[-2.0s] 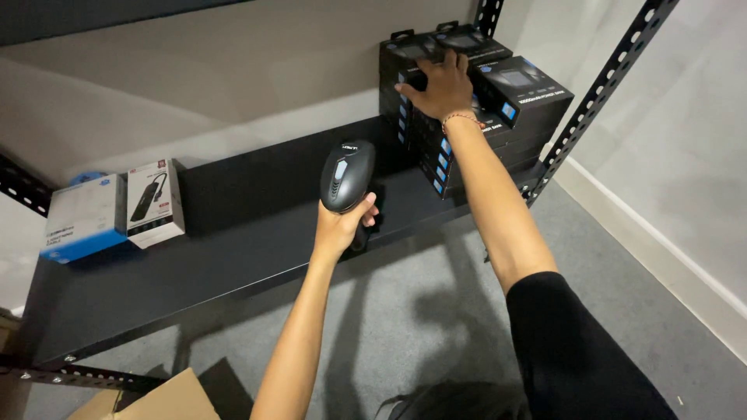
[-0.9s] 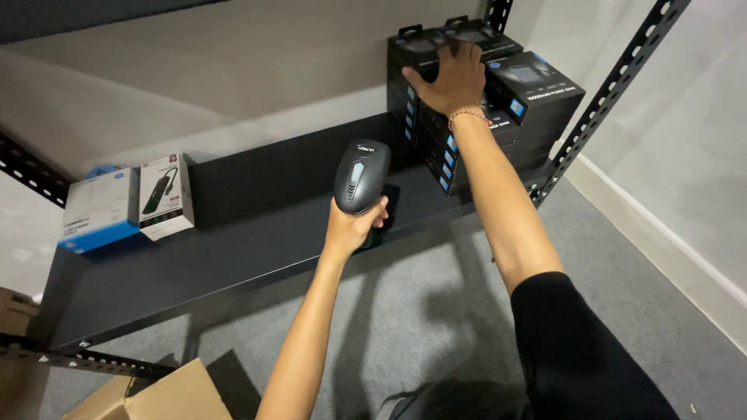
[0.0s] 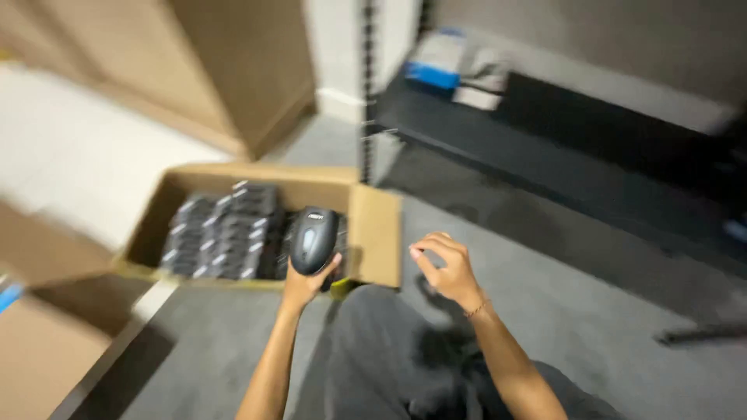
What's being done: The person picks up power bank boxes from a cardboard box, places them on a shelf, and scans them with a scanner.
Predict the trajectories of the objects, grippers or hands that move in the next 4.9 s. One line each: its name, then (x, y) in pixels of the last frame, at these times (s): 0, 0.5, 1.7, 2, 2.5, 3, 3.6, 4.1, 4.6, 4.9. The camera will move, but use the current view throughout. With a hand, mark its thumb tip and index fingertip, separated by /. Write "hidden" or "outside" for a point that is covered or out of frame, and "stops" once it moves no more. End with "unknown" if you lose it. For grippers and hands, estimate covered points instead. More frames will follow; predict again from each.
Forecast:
black handheld barcode scanner: (313, 240) (230, 298) (211, 291) (211, 289) (195, 299) (328, 263) (542, 211) (512, 179) (505, 194) (503, 204)
black Vention power bank box: hidden hidden (247, 265) (245, 262) (308, 223) (423, 254) (626, 226) (601, 132) (600, 134) (608, 133)
black Vention power bank box: hidden hidden hidden hidden hidden (390, 240) (586, 218) (586, 164) (589, 159) (589, 159)
black Vention power bank box: hidden hidden hidden hidden hidden (382, 245) (570, 219) (577, 177) (568, 191) (568, 191)
left hand: (341, 266)/(326, 252) (260, 302)/(249, 301) (235, 295)/(227, 293) (234, 292)/(226, 293) (222, 295)/(220, 287) (351, 283)/(351, 270) (566, 240)/(561, 225) (531, 205)/(529, 203) (522, 220)/(520, 217) (520, 231)/(519, 228)
right hand: (413, 250)/(410, 252) (267, 278)/(264, 270) (258, 284)/(251, 243) (253, 283)/(246, 241) (298, 245)/(342, 190) (419, 269)/(426, 236) (643, 233)/(626, 228) (617, 130)/(615, 136) (617, 137)/(609, 141) (559, 129)/(624, 128)

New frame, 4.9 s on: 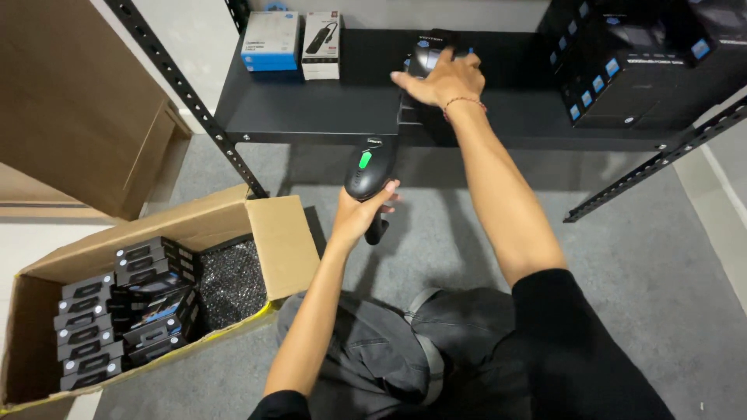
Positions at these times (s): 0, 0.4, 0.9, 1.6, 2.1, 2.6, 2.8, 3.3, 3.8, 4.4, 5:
black handheld barcode scanner: (370, 167) (366, 190) (408, 248) (438, 251) (443, 268) (441, 260) (452, 242) (509, 128) (541, 83) (515, 105) (421, 155)
black Vention power bank box: (437, 63) (491, 106) (508, 225) (484, 194) (486, 207) (493, 205) (515, 200) (681, 42) (649, 20) (649, 19) (657, 23)
left hand: (393, 186)/(394, 183) (391, 211)/(391, 207) (430, 273)/(430, 263) (457, 281)/(451, 295) (456, 299)/(449, 314) (459, 289)/(454, 280) (473, 270)/(469, 256) (534, 157)/(527, 165) (560, 109)/(552, 118) (535, 130)/(524, 139) (443, 179)/(437, 187)
right hand: (392, 75)/(451, 54) (467, 136)/(527, 75) (541, 244)/(516, 208) (515, 208)/(491, 174) (513, 218)/(481, 186) (523, 224)/(492, 189) (532, 225)/(506, 196) (628, 72)/(681, 42) (611, 44)/(647, 41) (594, 59)/(634, 22) (494, 90)/(509, 84)

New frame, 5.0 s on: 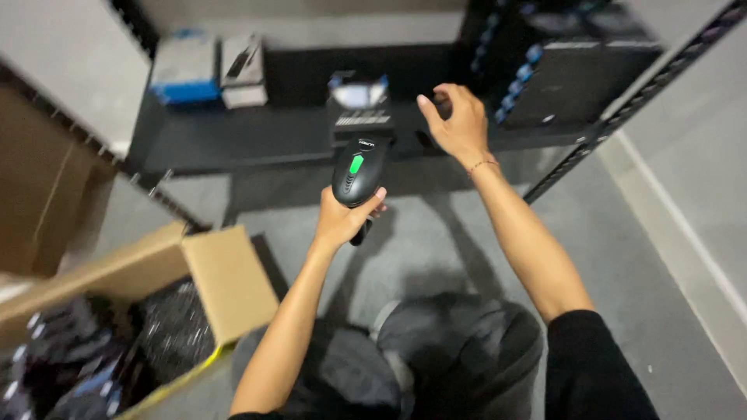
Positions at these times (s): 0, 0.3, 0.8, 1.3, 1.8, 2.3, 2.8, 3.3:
black handheld barcode scanner: (360, 170) (304, 232) (309, 247) (341, 245) (360, 253) (354, 257) (355, 257) (388, 254)
black Vention power bank box: (360, 102) (362, 97) (427, 162) (395, 225) (396, 206) (423, 207) (423, 203) (427, 188)
left hand: (384, 192)/(379, 200) (331, 248)/(329, 251) (339, 264)/(336, 260) (367, 265)/(360, 248) (396, 278)/(387, 250) (382, 281)/(379, 277) (383, 279)/(380, 284) (410, 285)/(406, 291)
right hand: (424, 98)/(437, 90) (363, 114)/(391, 117) (432, 180)/(438, 173) (406, 234)/(408, 219) (411, 235)/(401, 212) (460, 209)/(407, 186) (461, 204)/(411, 183) (464, 189)/(422, 169)

